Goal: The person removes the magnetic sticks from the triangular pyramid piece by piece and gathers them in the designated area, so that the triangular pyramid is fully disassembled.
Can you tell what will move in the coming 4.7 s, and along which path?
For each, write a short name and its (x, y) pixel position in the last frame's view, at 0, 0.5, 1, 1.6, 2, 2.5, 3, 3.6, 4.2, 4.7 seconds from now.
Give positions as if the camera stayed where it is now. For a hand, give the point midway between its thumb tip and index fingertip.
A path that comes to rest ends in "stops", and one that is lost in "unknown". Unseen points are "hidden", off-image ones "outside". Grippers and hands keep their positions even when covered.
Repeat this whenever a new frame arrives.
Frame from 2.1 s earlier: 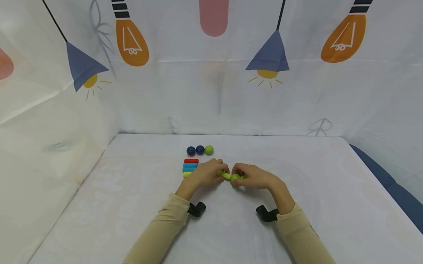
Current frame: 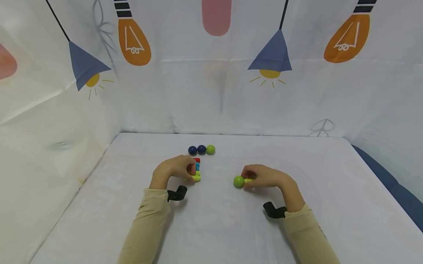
green magnetic ball: (239, 182) (238, 180) (233, 179) (233, 179) (232, 178) (225, 154) (221, 148) stops
lime green magnetic stick: (249, 181) (248, 181) (247, 185) (247, 187) (248, 188) (247, 189) (245, 190) (240, 184) (230, 166) (204, 174)
left hand: (192, 181) (198, 177) (236, 183) (237, 183) (235, 180) (226, 156) (223, 150) (223, 151) (230, 171) (205, 178)
right hand: (245, 186) (246, 185) (241, 186) (240, 186) (241, 187) (240, 188) (238, 189) (240, 178) (238, 171) (235, 176)

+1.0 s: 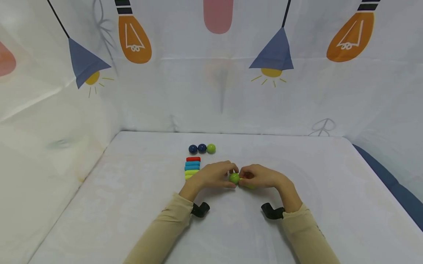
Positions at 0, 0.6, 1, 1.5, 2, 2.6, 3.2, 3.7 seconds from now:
green magnetic ball: (234, 179) (234, 178) (233, 177) (225, 153) (222, 148) stops
lime green magnetic stick: (248, 185) (248, 187) (248, 187) (248, 189) (246, 190) (240, 183) (231, 166) (205, 173)
left hand: (236, 183) (238, 182) (236, 179) (227, 155) (223, 149) (224, 150) (231, 170) (205, 177)
right hand: (242, 185) (241, 186) (241, 187) (241, 187) (239, 189) (241, 178) (238, 171) (236, 175)

